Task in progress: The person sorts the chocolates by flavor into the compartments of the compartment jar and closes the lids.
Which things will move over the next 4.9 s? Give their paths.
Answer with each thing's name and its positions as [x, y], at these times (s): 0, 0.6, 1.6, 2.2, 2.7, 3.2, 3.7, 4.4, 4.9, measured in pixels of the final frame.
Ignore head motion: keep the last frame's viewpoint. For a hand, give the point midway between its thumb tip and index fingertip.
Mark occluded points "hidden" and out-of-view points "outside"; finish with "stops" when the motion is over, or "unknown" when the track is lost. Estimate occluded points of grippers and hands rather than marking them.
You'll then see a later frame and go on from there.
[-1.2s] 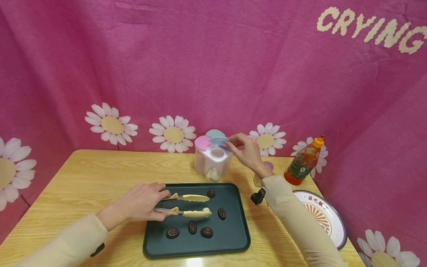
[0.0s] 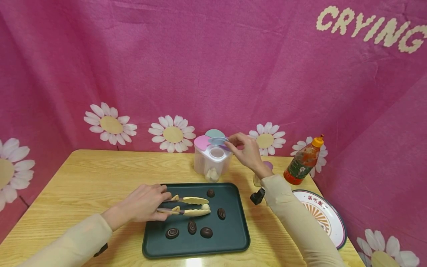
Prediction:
metal tongs with yellow tips: [175, 204] [175, 194] [186, 158] [189, 154] [189, 154] [173, 159] [155, 170] [124, 176] [119, 180]
round white chocolate: [206, 208] [206, 195] [217, 151] [217, 149] hidden hidden hidden hidden hidden
left hand: [175, 204] [173, 194] [181, 160] [185, 157] [183, 158] [169, 164] [152, 175] [122, 185] [115, 188]

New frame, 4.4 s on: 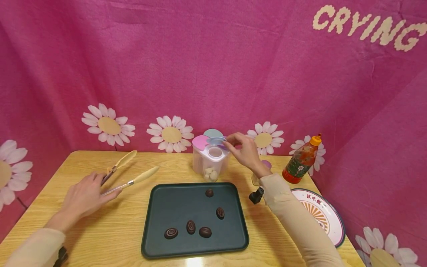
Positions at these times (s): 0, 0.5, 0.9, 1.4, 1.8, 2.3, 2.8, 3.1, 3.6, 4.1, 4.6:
metal tongs with yellow tips: [121, 177] [116, 181] [114, 184] [112, 186] stops
left hand: [120, 185] [113, 189] [112, 192] [113, 193] [119, 168] [157, 154] [194, 147] [210, 143] [216, 140] [216, 148] [214, 155]
right hand: [227, 142] [227, 142] [227, 142] [227, 142] [227, 142] [227, 142] [227, 142] [227, 142] [227, 143] [226, 148] [222, 155]

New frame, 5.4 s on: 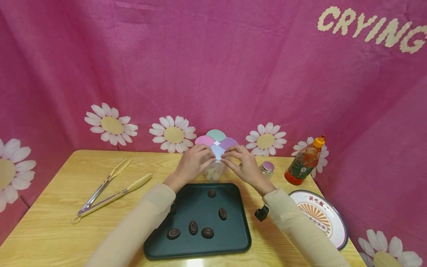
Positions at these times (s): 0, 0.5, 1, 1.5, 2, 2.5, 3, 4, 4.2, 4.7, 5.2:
left hand: [217, 159] [217, 159] [224, 158] [224, 157] [214, 156] [204, 151] [202, 149] [211, 156] [212, 156] [212, 153] [212, 152]
right hand: [225, 158] [226, 157] [230, 145] [228, 143] [229, 148] [227, 153] [223, 156] [219, 156] [219, 156] [220, 154] [221, 152]

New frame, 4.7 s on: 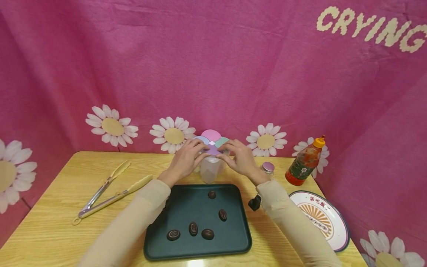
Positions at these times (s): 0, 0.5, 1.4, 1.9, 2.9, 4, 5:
metal tongs with yellow tips: [115, 188] [115, 188] [115, 188] [115, 188] [115, 188] [115, 188] [122, 183]
left hand: [212, 153] [212, 152] [210, 142] [203, 142] [129, 173] [117, 193] [121, 187]
right hand: [219, 155] [221, 153] [224, 143] stops

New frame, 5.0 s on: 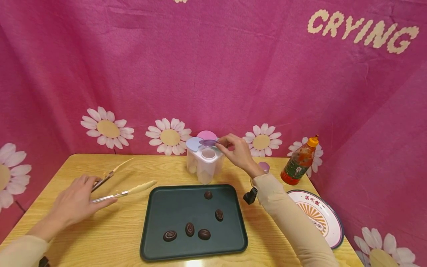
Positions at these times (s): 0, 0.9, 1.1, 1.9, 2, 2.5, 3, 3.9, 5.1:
metal tongs with yellow tips: [117, 184] [132, 220] [134, 227] [135, 237] [135, 237] [139, 226] [148, 201] [174, 160] [174, 159]
oval dark swirl chocolate: [169, 236] [169, 236] [169, 236] [171, 235] [171, 236] [175, 224] [183, 196] [204, 155] [205, 176]
left hand: [117, 189] [129, 221] [131, 228] [133, 237] [133, 237] [137, 228] [145, 203] [169, 162] [170, 161]

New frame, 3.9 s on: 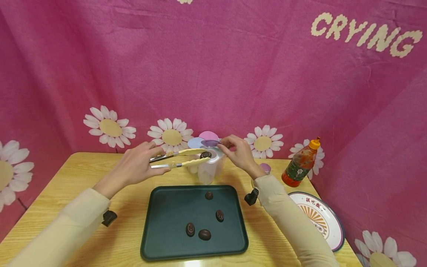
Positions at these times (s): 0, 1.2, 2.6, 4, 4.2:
metal tongs with yellow tips: [176, 159] [176, 159] [155, 225] stops
oval dark swirl chocolate: [206, 155] [207, 176] stops
left hand: [171, 162] [172, 161] [154, 226] stops

